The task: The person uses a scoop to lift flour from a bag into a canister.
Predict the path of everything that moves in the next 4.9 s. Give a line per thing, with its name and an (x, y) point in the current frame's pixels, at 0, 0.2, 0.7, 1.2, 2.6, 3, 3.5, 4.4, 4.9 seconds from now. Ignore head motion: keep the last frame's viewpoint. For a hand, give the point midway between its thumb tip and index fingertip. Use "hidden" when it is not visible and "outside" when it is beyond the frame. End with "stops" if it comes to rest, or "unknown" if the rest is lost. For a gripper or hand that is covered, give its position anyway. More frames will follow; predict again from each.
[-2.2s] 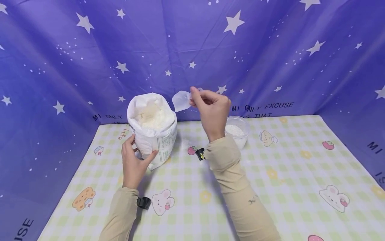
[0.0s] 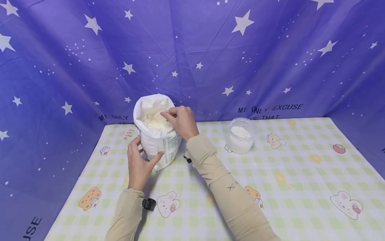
translucent plastic scoop: (157, 118) (156, 119) (158, 118) (163, 118) (168, 116) (171, 115) (184, 113) (213, 109) (228, 112)
right hand: (166, 114) (166, 116) (167, 116) (174, 110) (188, 108) (192, 107) (205, 107) (236, 104) (252, 107)

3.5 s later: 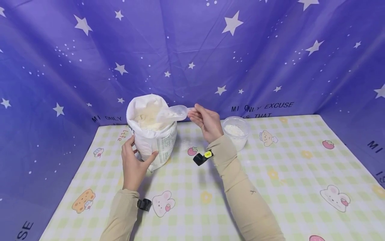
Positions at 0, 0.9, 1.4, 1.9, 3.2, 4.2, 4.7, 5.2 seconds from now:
translucent plastic scoop: (177, 113) (205, 109) (220, 111) (234, 110) (253, 117) (252, 116) stops
right hand: (198, 106) (229, 103) (244, 106) (258, 107) (277, 107) (267, 105) (269, 104) (272, 106)

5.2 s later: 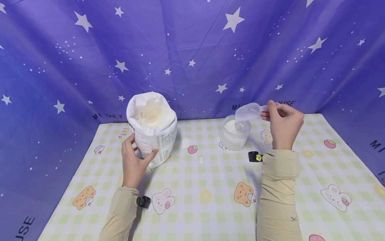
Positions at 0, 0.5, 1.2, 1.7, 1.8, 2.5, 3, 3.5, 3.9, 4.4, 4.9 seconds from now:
translucent plastic scoop: (251, 112) (229, 106) (189, 99) (172, 105) (169, 107) (156, 113) (154, 117) (158, 117) (161, 117) (162, 117) (163, 114)
right hand: (273, 104) (251, 96) (207, 87) (184, 95) (180, 97) (169, 111) (164, 116) (169, 112) (175, 110) (181, 108) (183, 106)

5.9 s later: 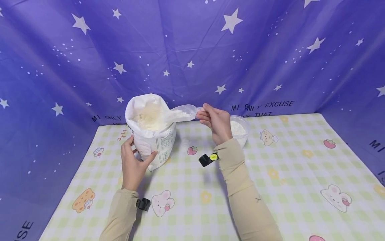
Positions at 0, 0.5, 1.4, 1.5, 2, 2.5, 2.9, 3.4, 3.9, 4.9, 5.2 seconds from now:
translucent plastic scoop: (185, 113) (200, 115) (226, 114) (229, 114) (242, 117) (249, 118) (248, 117) (245, 117) (249, 116) (249, 114) (244, 116)
right hand: (207, 106) (222, 109) (250, 108) (253, 108) (266, 108) (272, 109) (270, 106) (264, 105) (265, 104) (272, 105) (270, 105)

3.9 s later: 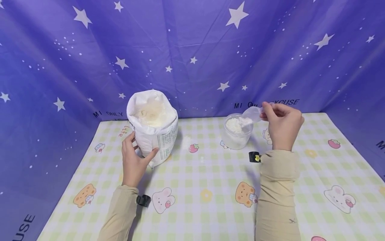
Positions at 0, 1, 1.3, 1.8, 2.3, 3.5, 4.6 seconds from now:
translucent plastic scoop: (253, 114) (253, 113) (248, 114) (229, 116) (215, 125) (202, 139) (195, 149)
left hand: (150, 141) (150, 141) (150, 141) (150, 141) (150, 141) (150, 141) (148, 150)
right hand: (270, 103) (277, 103) (275, 104) (251, 109) (234, 118) (216, 138) (208, 161)

